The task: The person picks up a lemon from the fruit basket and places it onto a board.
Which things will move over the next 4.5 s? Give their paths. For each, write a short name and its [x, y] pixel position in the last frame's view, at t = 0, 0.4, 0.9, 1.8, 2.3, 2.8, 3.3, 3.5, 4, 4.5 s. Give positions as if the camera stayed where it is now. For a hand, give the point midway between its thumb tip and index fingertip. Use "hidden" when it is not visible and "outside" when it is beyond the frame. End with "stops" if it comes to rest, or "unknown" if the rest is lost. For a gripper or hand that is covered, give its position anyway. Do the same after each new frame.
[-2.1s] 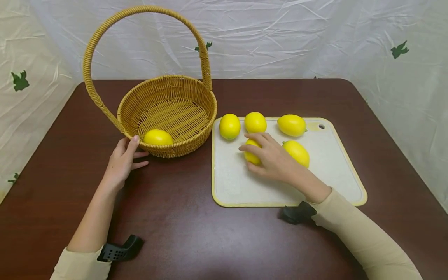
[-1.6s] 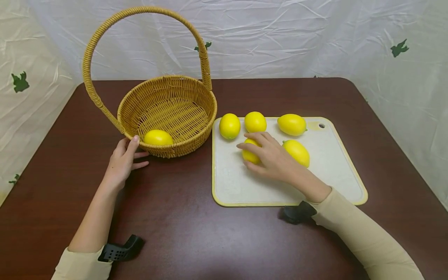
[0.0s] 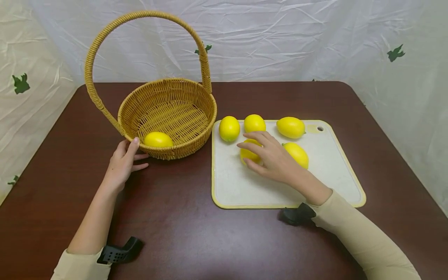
right hand: [249, 152] [250, 150] [247, 146] [230, 134] [214, 128] [200, 122] [188, 126] [183, 129] [172, 135] [168, 137]

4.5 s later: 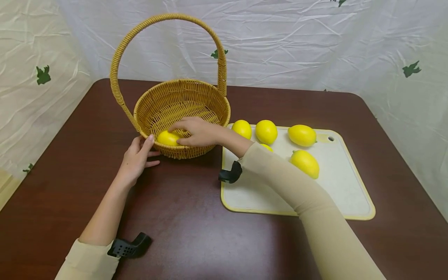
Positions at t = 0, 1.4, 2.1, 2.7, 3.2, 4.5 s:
yellow lemon: [170, 139] [172, 139] [175, 139] [176, 138] [177, 137] [177, 128]

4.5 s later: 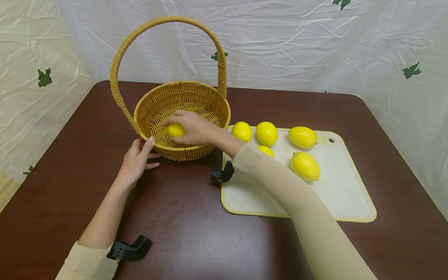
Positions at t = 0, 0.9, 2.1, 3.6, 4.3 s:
yellow lemon: [177, 130] [204, 121] [224, 134] [238, 156] [238, 159]
right hand: [176, 133] [201, 122] [220, 134] [234, 156] [234, 160]

